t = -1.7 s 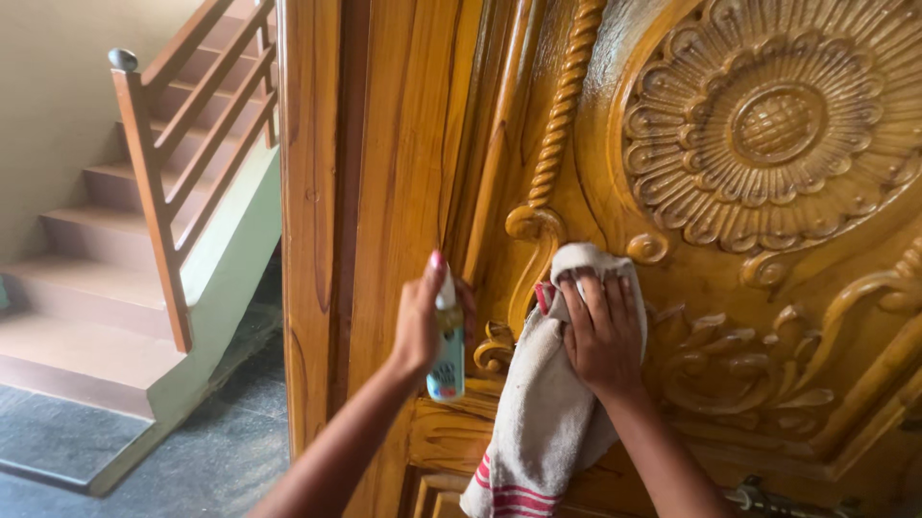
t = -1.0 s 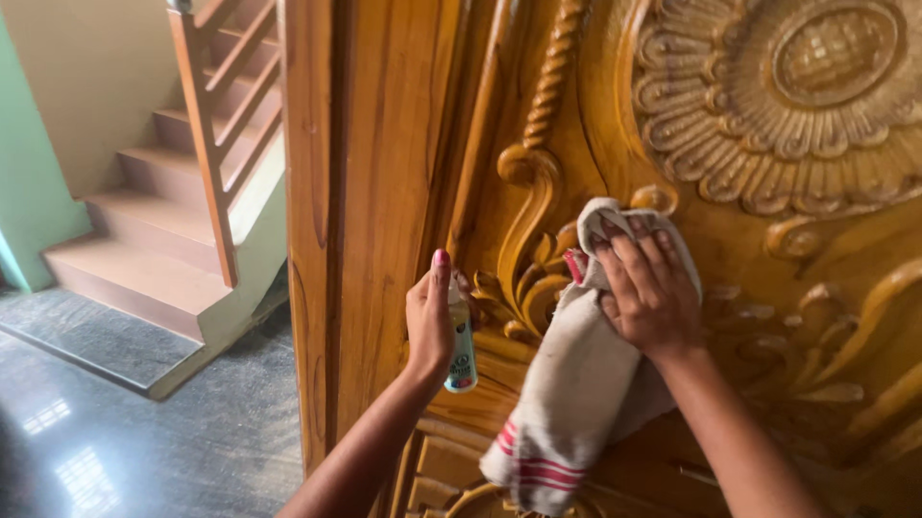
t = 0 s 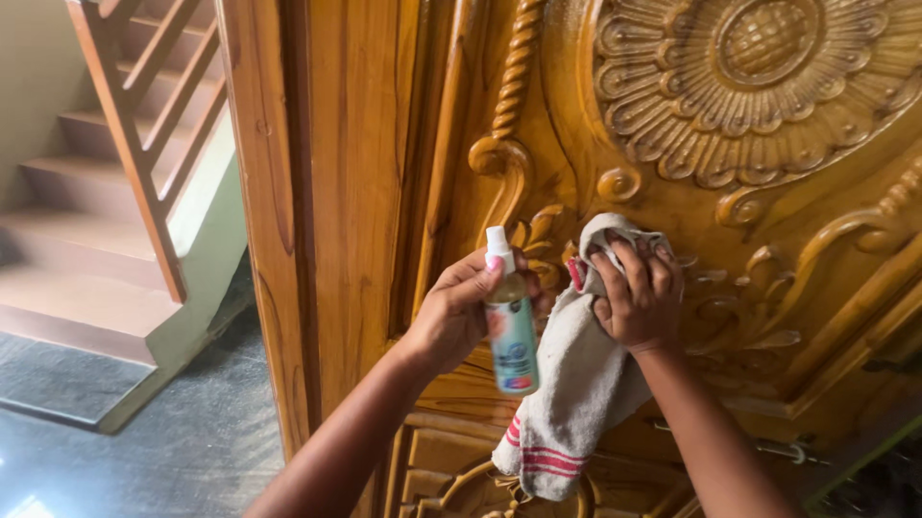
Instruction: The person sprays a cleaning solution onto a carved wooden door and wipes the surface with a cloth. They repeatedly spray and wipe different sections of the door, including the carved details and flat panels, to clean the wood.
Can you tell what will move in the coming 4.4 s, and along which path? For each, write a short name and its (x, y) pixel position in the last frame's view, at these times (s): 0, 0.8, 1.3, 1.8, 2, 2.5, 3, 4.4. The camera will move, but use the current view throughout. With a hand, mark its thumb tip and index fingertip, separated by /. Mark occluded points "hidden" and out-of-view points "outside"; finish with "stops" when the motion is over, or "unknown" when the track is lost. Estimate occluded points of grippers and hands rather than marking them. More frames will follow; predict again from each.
small spray bottle with teal label: (509, 317) (573, 339) (571, 211) (585, 120) (608, 97) (694, 41) (812, 28) (740, 245)
white cloth with red stripes: (579, 363) (603, 363) (612, 359) (612, 336) (606, 338) (596, 340) (595, 336) (586, 363)
left hand: (493, 260)/(520, 264) (558, 238)/(591, 292) (607, 65)/(601, 153) outside/(628, 41) outside/(650, 8) outside outside (901, 110)/(788, 181)
right hand: (598, 289)/(597, 252) (594, 286)/(593, 245) (598, 295)/(598, 254) (604, 290)/(602, 249) (598, 295)/(598, 251) (586, 300)/(586, 254) (584, 298)/(585, 255) (578, 296)/(583, 263)

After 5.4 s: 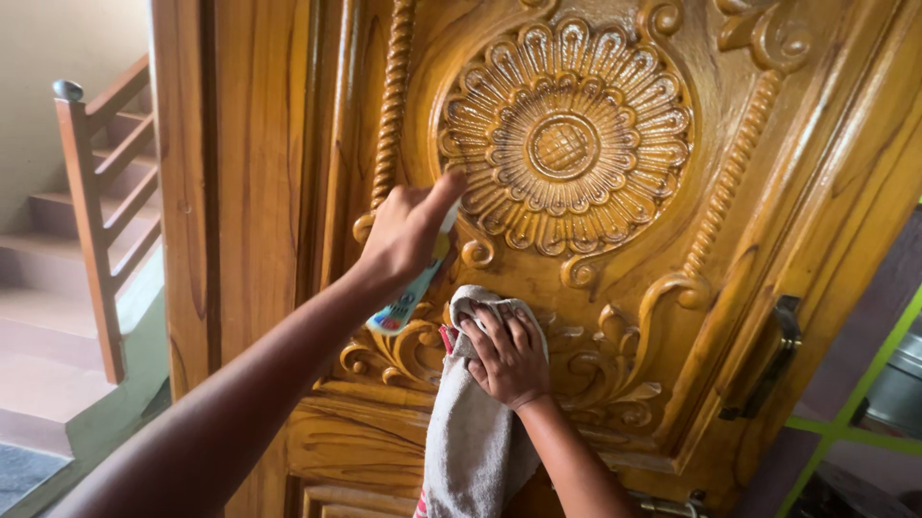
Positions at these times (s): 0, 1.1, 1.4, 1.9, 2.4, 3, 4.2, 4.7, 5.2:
small spray bottle with teal label: (416, 279) (479, 236) (459, 235) (495, 253) (521, 266) (408, 256) (397, 254) stops
white cloth with red stripes: (475, 417) (476, 411) (480, 414) (480, 422) (476, 426) (540, 357) (530, 305) (557, 330) (523, 284)
left hand: (454, 176)/(447, 231) (516, 134)/(497, 197) (494, 156)/(491, 181) (537, 156)/(510, 224) (569, 165)/(554, 226) (424, 171)/(423, 222) (408, 164)/(423, 216) (412, 160)/(424, 221) (423, 165)/(431, 223)
right hand: (466, 357)/(467, 317) (467, 357)/(466, 318) (468, 357)/(468, 319) (468, 357)/(467, 317) (467, 359)/(465, 320) (611, 260)/(629, 220) (499, 172)/(507, 136) (558, 215)/(549, 186) (534, 140)/(546, 111)

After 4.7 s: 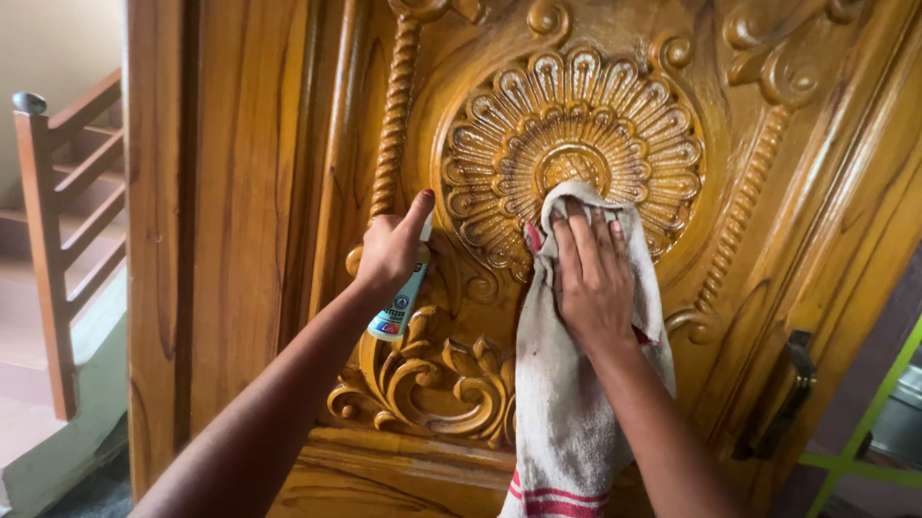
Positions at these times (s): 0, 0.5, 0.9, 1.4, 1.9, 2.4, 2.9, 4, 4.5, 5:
white cloth with red stripes: (573, 367) (538, 318) (534, 356) (552, 346) (539, 322) (537, 358) (550, 318) (567, 308) (520, 313) (547, 387)
left hand: (427, 191)/(436, 252) (438, 196)/(443, 255) (435, 192)/(438, 253) (435, 190)/(441, 251) (434, 192)/(443, 255) (428, 186)/(439, 250) (435, 190)/(442, 254) (433, 189)/(435, 247) (434, 190)/(437, 249) (427, 188)/(419, 240)
right hand: (572, 248)/(564, 218) (550, 172)/(562, 144) (513, 231)/(528, 195) (577, 231)/(589, 196) (552, 177)/(566, 157) (548, 239)/(553, 211) (566, 177)/(588, 150) (590, 161)/(620, 127) (488, 170)/(500, 135) (539, 275)/(538, 246)

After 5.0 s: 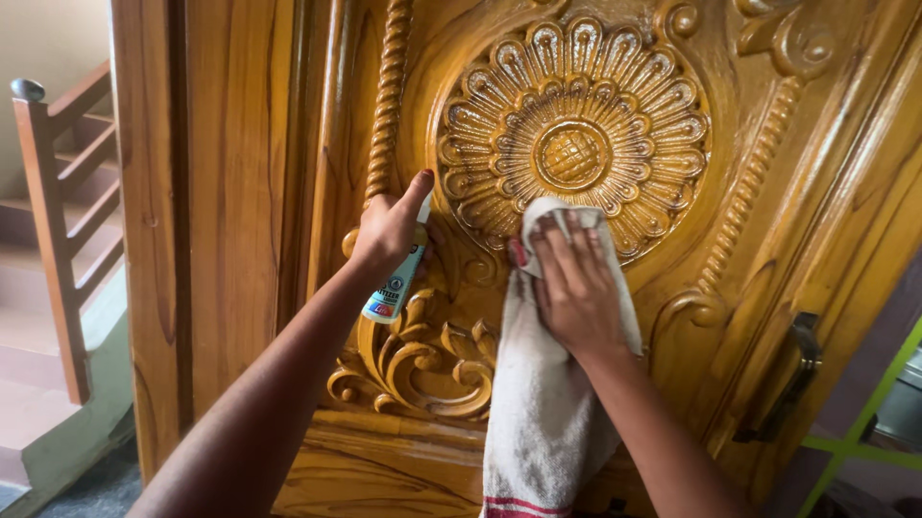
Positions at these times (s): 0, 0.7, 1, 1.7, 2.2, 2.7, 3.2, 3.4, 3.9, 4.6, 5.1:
white cloth with red stripes: (547, 371) (577, 310) (554, 279) (500, 351) (567, 386) (591, 358) (604, 263) (573, 245) (503, 279) (547, 389) (588, 328)
left hand: (425, 171)/(418, 224) (428, 170)/(433, 236) (433, 171)/(435, 233) (430, 174)/(414, 219) (432, 173)/(436, 237) (432, 169)/(438, 240) (431, 169)/(437, 236) (435, 170)/(440, 236) (432, 172)/(420, 234) (423, 165)/(433, 230) (418, 165)/(424, 225)
right hand: (540, 259)/(539, 230) (617, 161)/(644, 128) (566, 104)/(592, 70) (468, 231)/(481, 184) (555, 286)/(560, 249) (624, 243)/(645, 209) (636, 71)/(672, 29) (579, 48)/outside (458, 122)/(475, 74) (540, 284)/(544, 252) (672, 178)/(716, 150)

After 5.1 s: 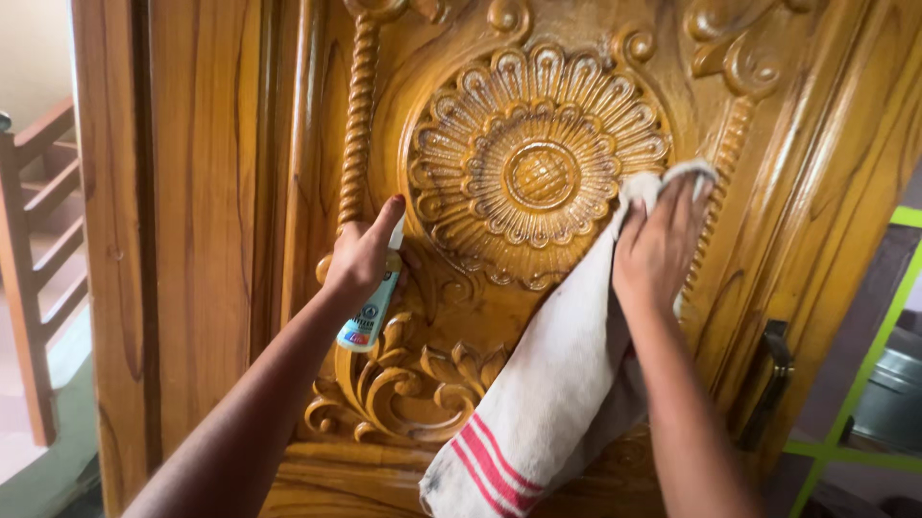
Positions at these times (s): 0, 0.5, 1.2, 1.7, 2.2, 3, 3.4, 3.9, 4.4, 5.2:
small spray bottle with teal label: (376, 294) (385, 289) (387, 293) (386, 282) (374, 278) (489, 378) (499, 415) (454, 381) (446, 356) (564, 388)
white cloth with red stripes: (569, 348) (589, 267) (546, 247) (478, 307) (533, 398) (611, 410) (609, 401) (609, 406) (613, 404) (619, 450)
left hand: (397, 198)/(406, 253) (404, 190)/(419, 257) (407, 192)/(420, 254) (399, 181)/(406, 240) (388, 182)/(394, 242) (503, 329)/(505, 341) (492, 319)/(513, 355) (458, 282)/(473, 328) (451, 256)/(464, 312) (579, 291)/(584, 347)
right hand: (640, 202)/(679, 175) (615, 77)/(653, 44) (524, 55)/(552, 11) (417, 154)/(410, 115) (496, 292)/(488, 256) (632, 300)/(635, 273) (627, 296)/(629, 264) (627, 294)/(624, 265) (630, 294)/(626, 262) (661, 345)/(666, 312)

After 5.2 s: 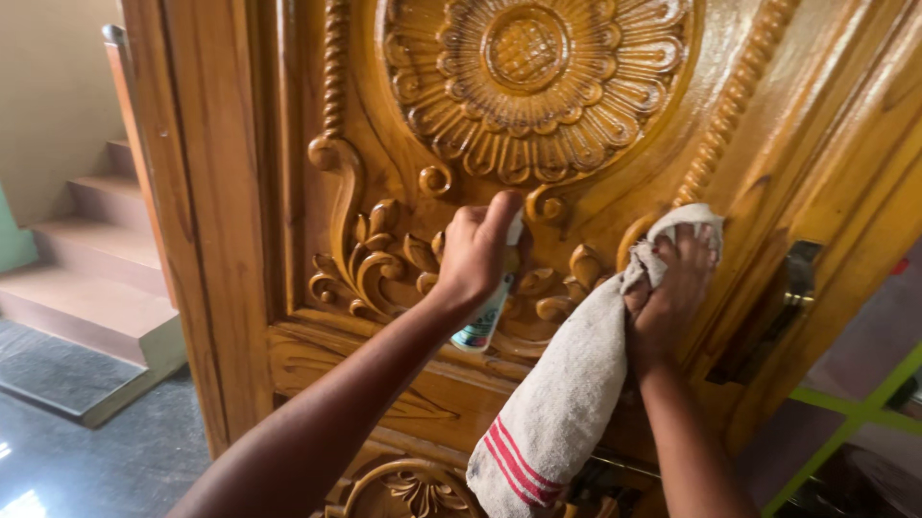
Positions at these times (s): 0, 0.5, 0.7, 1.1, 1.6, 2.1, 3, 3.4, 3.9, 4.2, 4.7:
small spray bottle with teal label: (490, 294) (480, 329) (478, 330) (479, 242) outside outside outside outside outside outside outside
white cloth with red stripes: (576, 374) (581, 369) (584, 372) (589, 357) (611, 319) (614, 301) (617, 296) (639, 271) stops
left hand: (512, 193)/(524, 258) (514, 231)/(513, 297) (515, 234)/(513, 297) (513, 109)/(518, 191) outside outside outside outside outside outside outside
right hand: (639, 271)/(660, 238) (641, 271)/(658, 239) (640, 271)/(658, 239) (641, 262)/(659, 235) (638, 272)/(658, 240) (644, 253)/(662, 222) (644, 254)/(665, 222) (653, 247)/(675, 212) (660, 245)/(679, 210) (663, 243)/(685, 208) (666, 242)/(687, 206)

